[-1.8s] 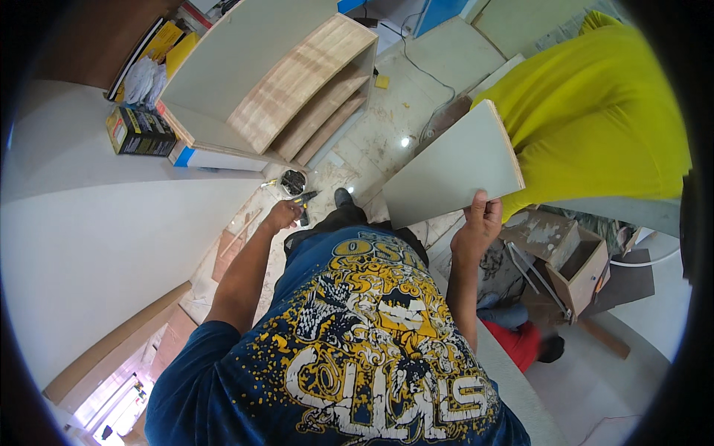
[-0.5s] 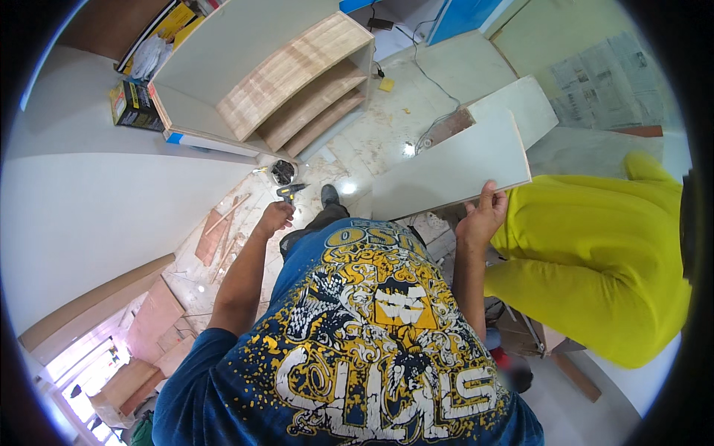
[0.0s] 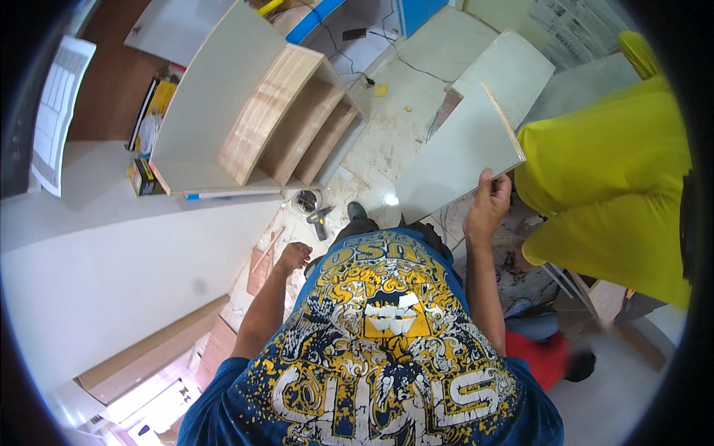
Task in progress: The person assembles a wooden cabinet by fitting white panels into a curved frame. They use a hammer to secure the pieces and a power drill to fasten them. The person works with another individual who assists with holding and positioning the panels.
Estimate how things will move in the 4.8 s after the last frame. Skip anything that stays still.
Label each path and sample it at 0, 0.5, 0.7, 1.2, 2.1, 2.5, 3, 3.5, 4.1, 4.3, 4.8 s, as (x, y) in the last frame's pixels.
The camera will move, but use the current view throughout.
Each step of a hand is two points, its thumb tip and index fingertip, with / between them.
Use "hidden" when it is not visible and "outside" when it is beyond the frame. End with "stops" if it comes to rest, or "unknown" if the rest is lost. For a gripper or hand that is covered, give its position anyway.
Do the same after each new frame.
white laminated plywood panel: (463, 154) (493, 162) (492, 173) (457, 181) (419, 164) (431, 158) (434, 172) (428, 162) stops
left hand: (312, 248)/(312, 250) (341, 193)/(338, 177) (348, 187)/(344, 172) (347, 189)/(343, 174) (340, 195)/(334, 176) (347, 196)/(346, 182) (339, 203)/(332, 185) (338, 210)/(333, 192) (339, 209)/(334, 194) (338, 213)/(335, 200) (340, 217)/(335, 214)
right hand: (486, 172)/(487, 171) (514, 183)/(514, 180) (513, 192)/(513, 189) (472, 195)/(475, 195) (431, 197)/(437, 186) (440, 192)/(445, 185) (450, 186)/(456, 183) (448, 174)/(452, 171) stops

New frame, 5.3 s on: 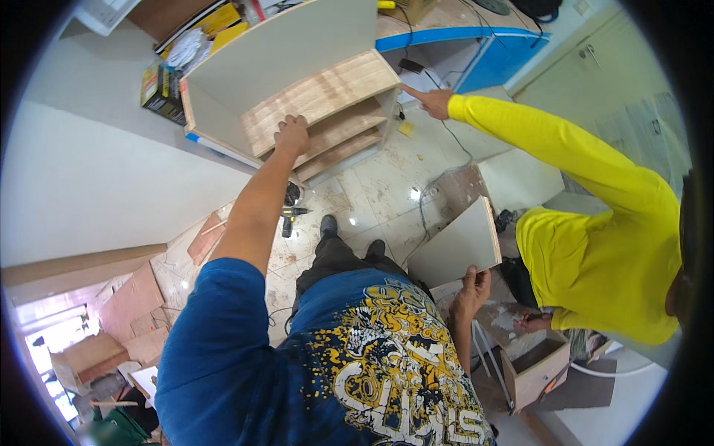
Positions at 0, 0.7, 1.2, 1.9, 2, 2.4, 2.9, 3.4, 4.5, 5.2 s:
white laminated plywood panel: (457, 245) (445, 227) (445, 208) (383, 187) (381, 188) (354, 172) (347, 165) (346, 166) (342, 155) (369, 155)
left hand: (308, 141)/(301, 122) (305, 226)/(301, 222) (292, 254)/(290, 257) (299, 220)/(306, 225) (304, 217)/(308, 221) (292, 197)/(293, 192) (292, 195)/(294, 192) (295, 191)/(295, 189) (284, 177)/(281, 185) (334, 122)/(324, 96)
right hand: (473, 267)/(474, 264) (462, 251)/(464, 247) (475, 222)/(474, 220) (453, 184)/(450, 183) (447, 184)/(444, 183) (413, 170)/(408, 170) (395, 156)/(392, 158) (398, 154)/(393, 155) (378, 141)/(379, 146) (366, 151)/(368, 153)

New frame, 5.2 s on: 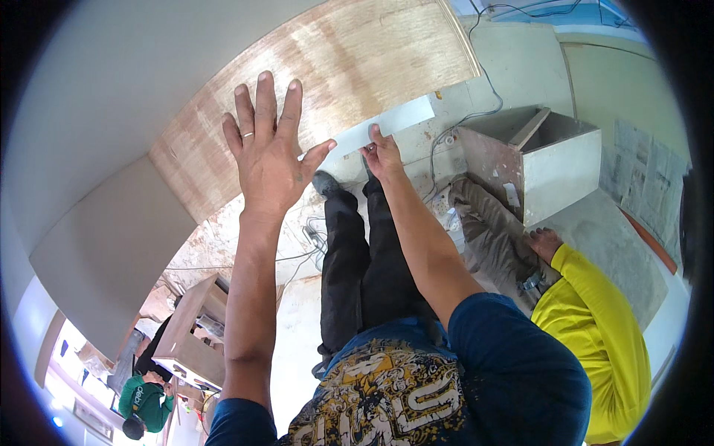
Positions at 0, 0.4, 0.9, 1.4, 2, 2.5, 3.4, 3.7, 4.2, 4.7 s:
white laminated plywood panel: (377, 126) (370, 138) (358, 149) (393, 201) (302, 317) (282, 334) (195, 357) (190, 368) (188, 370) (193, 371)
left hand: (322, 138)/(296, 84) (277, 129)/(297, 75) (293, 116)/(310, 64) (322, 153)/(309, 130) (285, 321)/(300, 318) (281, 345)/(298, 336) (201, 367)/(203, 355) (196, 375)/(200, 367) (195, 378)/(199, 374) (198, 376)/(204, 374)
right hand: (373, 124)/(375, 118) (368, 132)/(372, 134) (387, 153)/(382, 146) (430, 195)/(420, 199) (305, 280)/(310, 272) (270, 236)/(270, 227) (145, 270)/(149, 265) (148, 280)/(151, 273) (124, 285)/(125, 278) (134, 271)/(135, 265)

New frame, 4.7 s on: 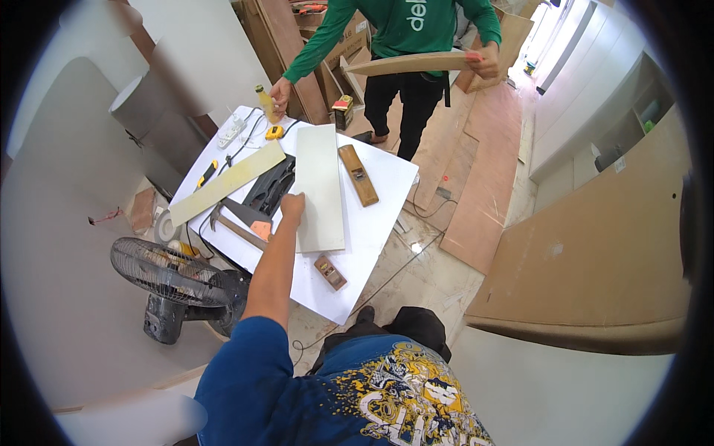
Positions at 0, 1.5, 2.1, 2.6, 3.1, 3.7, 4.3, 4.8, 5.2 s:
white laminated plywood panel: (319, 188) (324, 190) (324, 190) (324, 190) (323, 187) (317, 169) (330, 160) (351, 134) (366, 141)
left hand: (304, 194)/(297, 199) (440, 371)/(434, 371) (398, 356)/(396, 350) (368, 327)/(367, 321) (355, 245)/(325, 226) (335, 224)/(320, 205) (313, 167)/(306, 167) (360, 145)/(342, 137) (390, 158)/(375, 145)
right hand: (439, 382)/(439, 383) (503, 284)/(498, 293) (493, 281)/(490, 289) (480, 275)/(480, 281) (470, 226)/(468, 228) (442, 211)/(441, 213) (359, 145)/(342, 161) (363, 124)/(344, 135) (386, 140)/(372, 153)

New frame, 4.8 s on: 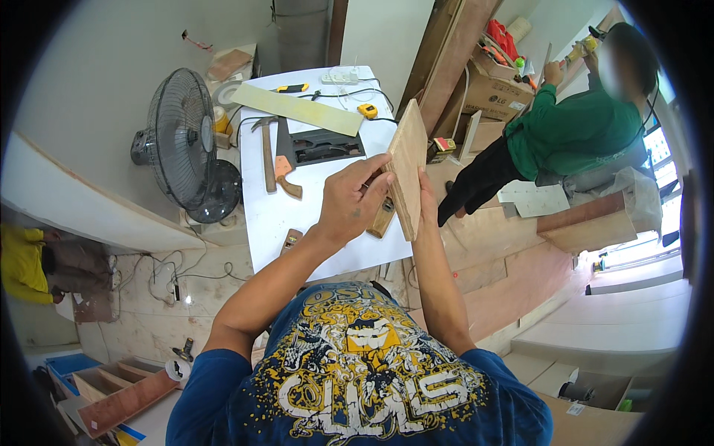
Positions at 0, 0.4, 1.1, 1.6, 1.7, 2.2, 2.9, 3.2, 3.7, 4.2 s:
white laminated plywood panel: (406, 165) (411, 182) (395, 266) (383, 260) (381, 259) (379, 265) (409, 242) (422, 237) (458, 243) (435, 238)
small wooden hand plane: (291, 242) (291, 242) (291, 242) (291, 242) (291, 242) (291, 242) (301, 208) (307, 202) stops
red and black utility knife: (344, 212) (344, 212) (344, 212) (344, 212) (344, 212) (344, 212) (344, 212) (344, 212) (347, 201) (365, 180)
left hand: (391, 181)/(386, 160) (400, 216)/(403, 193) (384, 250)/(391, 224) (393, 254)/(383, 239) (392, 259)/(382, 246) (317, 255)/(314, 236) (300, 225)/(290, 202) (348, 237)/(336, 215) (352, 220)/(341, 200) (365, 193)/(370, 201)
right hand: (422, 168)/(401, 160) (427, 198)/(406, 195) (422, 288)/(396, 290) (421, 287)/(432, 259) (415, 277)/(424, 259) (421, 268)/(423, 252) (444, 248)/(436, 254) (441, 246)/(426, 252) (460, 258)/(452, 268) (465, 252)/(455, 254)

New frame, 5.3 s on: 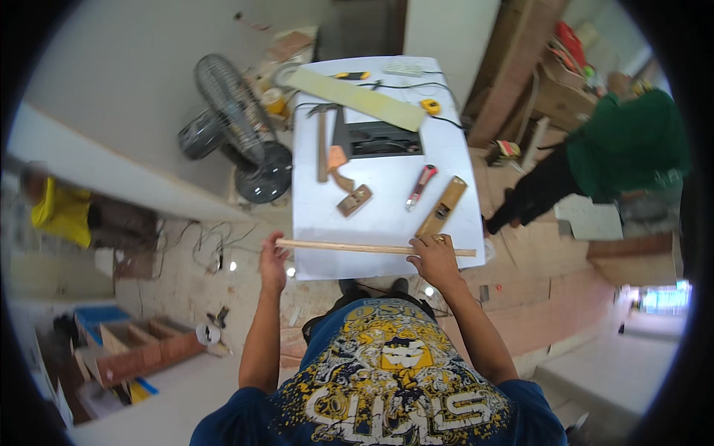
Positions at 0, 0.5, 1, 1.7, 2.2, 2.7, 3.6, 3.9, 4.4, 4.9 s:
white laminated plywood panel: (375, 249) (373, 254) (385, 225) (394, 230) (394, 230) (394, 230) hidden hidden hidden hidden
thin white edging strip: hidden hidden hidden hidden (509, 243) (509, 243) (509, 243) (509, 243) (571, 295) (638, 292)
left hand: (265, 240)/(279, 233) (268, 226)/(292, 226) (284, 177)/(301, 189) (280, 190)/(275, 188) (471, 240)/(469, 234) (527, 291)/(525, 287) (514, 266)/(509, 259) (501, 258)/(500, 251) (559, 306)/(561, 305) (632, 293)/(630, 294)
right hand: (412, 262)/(415, 246) (444, 265)/(460, 244) (454, 221)/(472, 208) (420, 315)/(427, 304) (470, 366)/(467, 367) (452, 391)/(450, 390) (513, 368)/(509, 366) (523, 376)/(519, 376) (551, 351)/(545, 352) (636, 294)/(634, 291)

